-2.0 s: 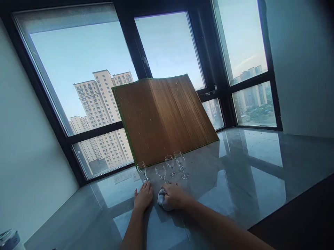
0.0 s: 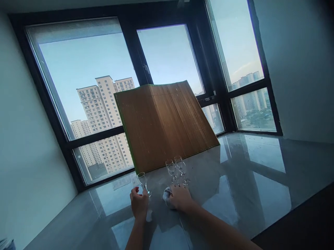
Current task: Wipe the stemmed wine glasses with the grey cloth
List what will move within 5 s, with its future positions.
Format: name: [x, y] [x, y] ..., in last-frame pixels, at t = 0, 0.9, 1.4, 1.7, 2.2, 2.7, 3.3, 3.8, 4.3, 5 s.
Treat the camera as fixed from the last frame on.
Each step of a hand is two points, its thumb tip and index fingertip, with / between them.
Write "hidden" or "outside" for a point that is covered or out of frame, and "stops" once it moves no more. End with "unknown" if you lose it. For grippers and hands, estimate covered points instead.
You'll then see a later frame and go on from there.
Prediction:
grey cloth: [168, 195] [164, 200] [164, 188] [163, 184] [166, 183] [168, 180] [163, 188] [163, 188] [163, 194] [170, 172]
clear stemmed wine glass: [143, 183] [142, 185] [146, 185] [154, 188] [153, 186] [155, 186] [154, 188] [155, 189] [156, 194] [143, 193]
left hand: [142, 189]/[139, 188] [141, 183]/[143, 186] [149, 182]/[144, 185] [163, 193]/[160, 184] [162, 186]/[154, 180] [163, 187]/[157, 181] [162, 189]/[157, 185] [163, 188]/[160, 187] [162, 190]/[161, 198] [135, 188]/[143, 189]
right hand: [172, 195]/[170, 191] [166, 201]/[162, 191] [169, 196]/[161, 179] [169, 191]/[162, 174] [170, 190]/[165, 171] [171, 184]/[170, 169] [167, 186]/[163, 176] [170, 199]/[161, 175] [163, 202]/[158, 180] [173, 170]/[171, 163]

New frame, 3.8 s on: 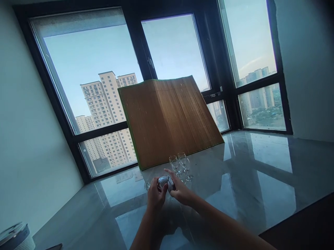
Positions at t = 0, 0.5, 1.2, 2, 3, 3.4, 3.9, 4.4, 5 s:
grey cloth: [166, 183] [167, 188] [174, 168] [178, 179] [198, 168] [197, 165] [198, 165] [197, 164] [195, 163]
clear stemmed wine glass: [158, 183] [160, 188] [146, 187] [158, 181] [167, 183] [170, 183] stops
left hand: [167, 183]/[163, 181] [165, 185]/[165, 192] [139, 182]/[147, 183] [154, 177]/[162, 180] [176, 195]/[172, 194] [178, 199]/[177, 198] [180, 199]/[177, 192] [180, 198]/[176, 194] [180, 198]/[180, 198]
right hand: [173, 193]/[165, 170] [167, 196]/[162, 175] [178, 165]/[175, 159] [179, 165]/[174, 169] [203, 161]/[201, 165] stops

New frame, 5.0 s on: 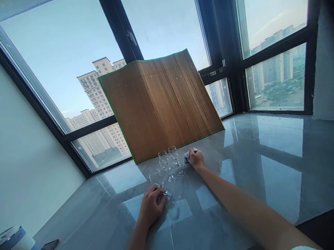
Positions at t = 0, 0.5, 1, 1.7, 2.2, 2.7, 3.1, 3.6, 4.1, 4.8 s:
clear stemmed wine glass: [159, 183] [168, 182] [169, 179] [170, 177] [170, 176] [169, 175] [167, 175] [166, 174] [154, 179] [129, 189]
clear stemmed wine glass: [166, 166] [166, 166] [166, 166] [166, 166] [166, 166] [166, 166] [161, 162] [161, 163] [150, 166] [128, 176]
clear stemmed wine glass: [164, 160] [164, 160] [164, 160] [164, 160] [164, 160] [164, 160] [164, 160] [164, 160] [164, 160] [173, 157]
left hand: [167, 197]/[167, 197] [175, 193]/[172, 179] [178, 190]/[176, 175] [178, 187]/[178, 174] [176, 186]/[176, 173] [177, 187]/[177, 173] [178, 188]/[177, 173] [174, 186]/[174, 174] [163, 187]/[163, 175] [137, 194]/[139, 182]
right hand: [192, 150]/[190, 155] [192, 149]/[190, 155] [191, 150]/[189, 155] [190, 150]/[189, 156] [190, 150]/[189, 156] [190, 150]/[190, 156] [190, 150]/[190, 157] [190, 150]/[190, 156] [190, 151]/[190, 157] [188, 163]/[180, 158]

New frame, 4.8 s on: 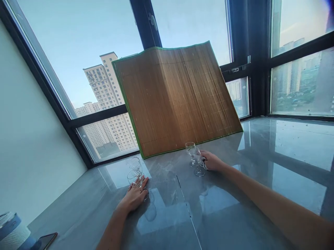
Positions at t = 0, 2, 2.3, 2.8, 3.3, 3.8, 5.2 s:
grey cloth: [204, 162] hidden hidden [176, 174] [174, 175] [177, 174] [166, 206]
clear stemmed wine glass: [136, 184] [144, 181] [144, 181] [144, 180] [142, 180] stops
clear stemmed wine glass: [137, 169] [144, 166] stops
clear stemmed wine glass: [192, 153] [161, 160] [152, 162] stops
clear stemmed wine glass: [196, 161] [164, 166] [154, 168] stops
left hand: [146, 191]/[148, 178] [151, 193]/[155, 178] stops
right hand: [204, 162]/[194, 157] [162, 174]/[166, 168] [153, 178]/[158, 169] [185, 177]/[177, 169] [179, 177]/[170, 166] [180, 176]/[173, 163] [169, 211]/[150, 177]

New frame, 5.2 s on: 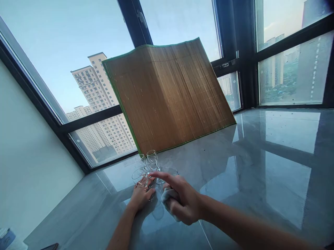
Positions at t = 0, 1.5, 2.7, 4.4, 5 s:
grey cloth: [170, 201] [170, 187] [168, 189] [177, 174] [177, 173]
clear stemmed wine glass: [141, 180] [142, 181] [142, 180] [141, 184] [132, 183]
left hand: [152, 188]/[155, 177] [152, 189]/[155, 178] [153, 189]/[155, 177] [149, 188]/[150, 190] unknown
right hand: [173, 205]/[151, 174] [172, 191]/[157, 164] [170, 194]/[157, 162] [177, 176]/[172, 154] [177, 176]/[172, 154]

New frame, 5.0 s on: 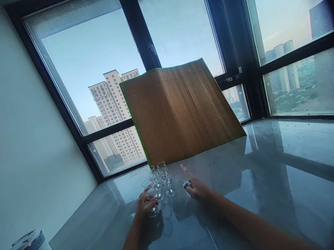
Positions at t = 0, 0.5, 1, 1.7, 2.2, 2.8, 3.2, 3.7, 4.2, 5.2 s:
grey cloth: [187, 186] [187, 184] [194, 171] [197, 165] [190, 171] [189, 175] [187, 186] [191, 185] [195, 180] [186, 181]
clear stemmed wine glass: [144, 194] [136, 192] [182, 174] [184, 179] [184, 181] [184, 183] [182, 187] [185, 186] [187, 184] [183, 175]
right hand: [187, 189]/[182, 166] [187, 187]/[182, 165] [194, 169]/[199, 155] [193, 165]/[200, 154] [193, 167]/[191, 160] [190, 171]/[187, 162] [192, 184]/[180, 171] [185, 170]/[181, 170] [197, 157]/[190, 163] [186, 170]/[186, 174]

